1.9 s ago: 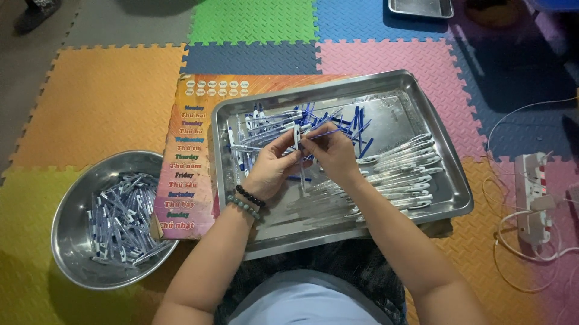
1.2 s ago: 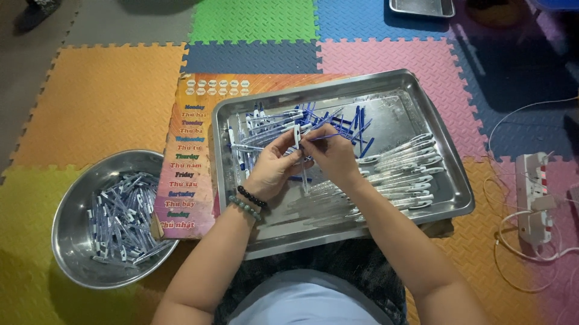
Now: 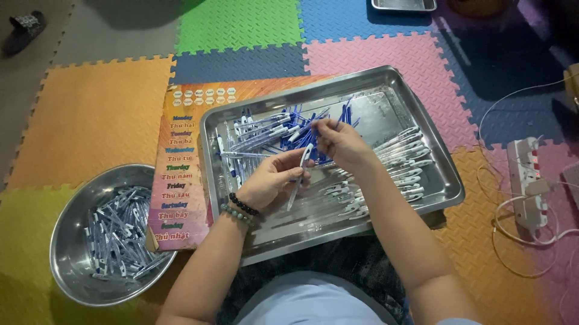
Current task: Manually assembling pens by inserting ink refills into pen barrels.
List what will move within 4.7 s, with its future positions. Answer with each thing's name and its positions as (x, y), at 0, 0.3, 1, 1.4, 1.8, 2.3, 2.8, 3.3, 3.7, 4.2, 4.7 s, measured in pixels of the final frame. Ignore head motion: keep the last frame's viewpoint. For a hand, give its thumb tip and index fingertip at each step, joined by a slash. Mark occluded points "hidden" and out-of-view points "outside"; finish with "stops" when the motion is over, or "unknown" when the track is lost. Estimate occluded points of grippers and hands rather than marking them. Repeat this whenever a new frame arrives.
clear pen barrel with white clip: (299, 175) (298, 181) (294, 176) (290, 183) (277, 172) (270, 176) (301, 191) (294, 190) (294, 190) hidden hidden
clear pen barrel with white clip: hidden hidden hidden hidden hidden hidden hidden hidden (247, 158) (286, 160) (292, 160)
blue ink refill: (338, 129) (360, 110) (334, 126) hidden hidden hidden hidden hidden hidden hidden hidden
blue ink refill: hidden hidden hidden (308, 146) (307, 152) (302, 147) (381, 117) (377, 107) (361, 108) (332, 120) (316, 127)
left hand: (302, 171)/(307, 148) (300, 176)/(306, 148) (292, 169)/(294, 140) (297, 172)/(305, 150) (288, 158)/(297, 154) (285, 154)/(288, 147) (315, 188)/(316, 178) (221, 158)/(223, 137) (228, 166)/(226, 158) (286, 153)/(283, 132) (293, 156)/(291, 132)
right hand: (318, 121)/(315, 126) (337, 110)/(331, 112) (315, 121)/(318, 120) (315, 127)/(310, 133) (308, 136)/(305, 143) (304, 144)/(305, 144) (383, 102)/(390, 104) (382, 96)/(371, 104) (346, 110)/(345, 106) (325, 121)/(325, 121) (297, 143)/(304, 135)

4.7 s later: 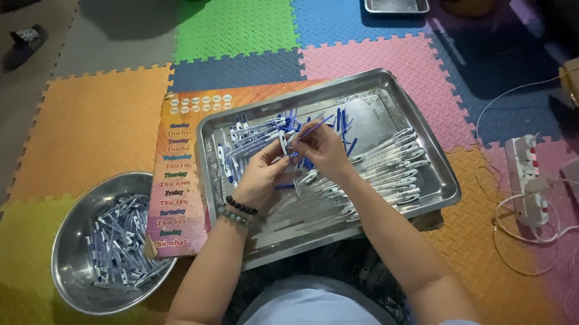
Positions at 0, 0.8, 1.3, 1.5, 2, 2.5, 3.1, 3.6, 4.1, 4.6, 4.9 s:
clear pen barrel with white clip: (289, 162) (289, 162) (289, 162) (290, 161) (297, 172) (293, 177) (280, 173) (269, 168) (265, 167) (271, 158) (268, 153)
blue ink refill: (312, 129) (311, 136) (309, 138) (306, 150) (321, 132) (346, 117) hidden hidden hidden hidden hidden
blue ink refill: hidden hidden hidden hidden hidden hidden (300, 154) (304, 144) (305, 142) (300, 148) (300, 149)
left hand: (290, 158)/(288, 135) (291, 156)/(289, 136) (293, 157)/(288, 134) (291, 156)/(288, 137) (300, 169)/(301, 150) (297, 173)/(298, 149) (291, 160)/(292, 149) (281, 154)/(284, 151) (277, 153)/(281, 151) (268, 143)/(278, 149) (265, 142)/(274, 151)
right hand: (294, 145)/(300, 137) (289, 148)/(298, 141) (289, 149)/(296, 143) (289, 149)/(289, 145) (307, 130)/(311, 138) (329, 118)/(328, 123) (303, 137)/(294, 145) (316, 126)/(313, 127) (320, 122)/(309, 134) (305, 137)/(301, 142) (306, 135)/(304, 141)

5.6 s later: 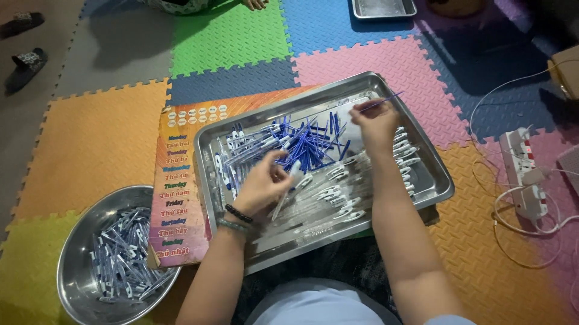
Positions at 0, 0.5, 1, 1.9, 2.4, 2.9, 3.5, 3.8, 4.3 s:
clear pen barrel with white clip: hidden hidden hidden (266, 158) (289, 167) stops
blue ink refill: (380, 102) (397, 103) (314, 126) (304, 137) (316, 125) (303, 134) (303, 140) (303, 141) (303, 145)
left hand: (294, 180)/(287, 156) (296, 185)/(297, 175) (288, 178)/(291, 170) (282, 157)/(277, 140) stops
right hand: (348, 112)/(360, 108) (384, 95)/(387, 99) (297, 134)/(297, 132) (288, 139)/(290, 135) (321, 114)/(302, 120) (288, 154)/(289, 146) stops

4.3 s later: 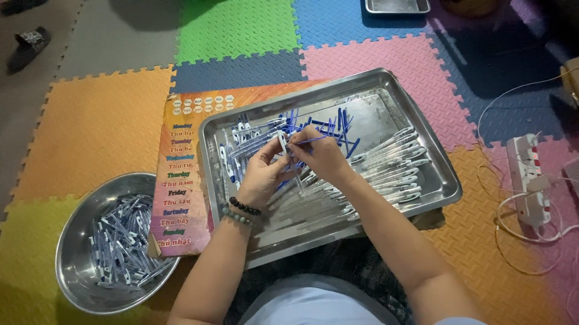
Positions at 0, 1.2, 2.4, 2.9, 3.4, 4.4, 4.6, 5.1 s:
clear pen barrel with white clip: (291, 161) (298, 173) (275, 168) (278, 171) (287, 185) hidden hidden hidden
clear pen barrel with white clip: hidden hidden hidden hidden hidden (276, 158) (288, 152) (290, 158)
blue ink refill: hidden hidden (304, 141) (307, 135) (334, 115) (327, 119) (321, 126) (314, 130)
left hand: (291, 154)/(287, 136) (302, 168)/(304, 149) (284, 151)/(287, 141) (286, 155)/(290, 143) (298, 174)/(300, 169) (286, 159)/(284, 145) (290, 160)/(283, 138) (289, 158)/(291, 141)
right hand: (291, 148)/(296, 145) (307, 131)/(307, 136) (316, 126)/(313, 123) (313, 127)/(312, 129) (324, 120)/(327, 120) (308, 131)/(312, 126) (301, 135)/(307, 132) (293, 140)/(300, 136)

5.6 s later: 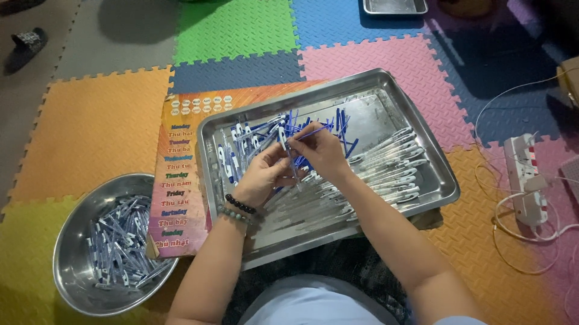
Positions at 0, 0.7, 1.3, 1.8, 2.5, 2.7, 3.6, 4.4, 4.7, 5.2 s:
clear pen barrel with white clip: (289, 159) (290, 159) (292, 162) (298, 171) (295, 181) (296, 188) (288, 176) (291, 190) stops
blue ink refill: (310, 134) (309, 137) (316, 133) (317, 133) (330, 126) hidden hidden hidden hidden hidden
blue ink refill: hidden hidden hidden hidden hidden hidden (305, 144) (335, 119) (354, 109) (375, 107)
left hand: (291, 159)/(294, 144) (290, 159)/(292, 143) (293, 162)/(294, 146) (300, 171)/(302, 154) (298, 183)/(302, 156) (301, 190)/(306, 155) (294, 168)/(295, 146) (301, 188)/(302, 171) (284, 163)/(286, 156) (268, 154)/(269, 144)
right hand: (293, 144)/(297, 140) (291, 146)/(295, 142) (306, 131)/(313, 125) (308, 129)/(307, 136) (340, 110)/(330, 113) (332, 111)/(326, 115) (310, 129)/(304, 137) (330, 117)/(333, 117) (348, 108)/(353, 107) (373, 99)/(369, 97)

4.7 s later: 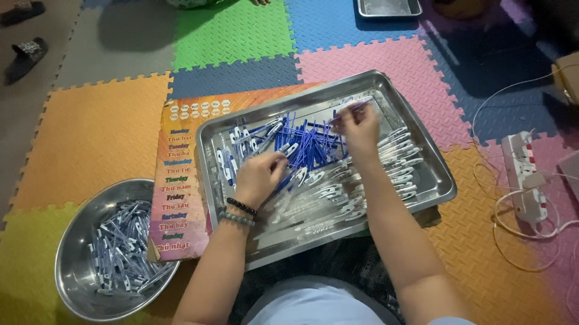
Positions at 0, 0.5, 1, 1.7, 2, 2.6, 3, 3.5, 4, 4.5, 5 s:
clear pen barrel with white clip: hidden hidden hidden (269, 158) (271, 160) (282, 160) stops
blue ink refill: (351, 110) (372, 108) (312, 140) (358, 107) (370, 108) (321, 121) (305, 132) (303, 138) (303, 144) (300, 152) (318, 124)
left hand: (282, 164)/(284, 158) (266, 156)/(267, 147) (268, 158)/(268, 147) (271, 154)/(275, 144) (276, 156)/(279, 147) (282, 154)/(281, 141) (286, 161)/(284, 142) stops
right hand: (344, 109)/(349, 108) (369, 99)/(365, 97) (300, 162)/(306, 147) (339, 110)/(340, 114) (354, 110)/(356, 114) (325, 108)/(308, 127) (290, 143)/(291, 137) (286, 151)/(290, 144) (282, 152)/(289, 149) (282, 155)/(285, 152) (309, 147)/(310, 124)

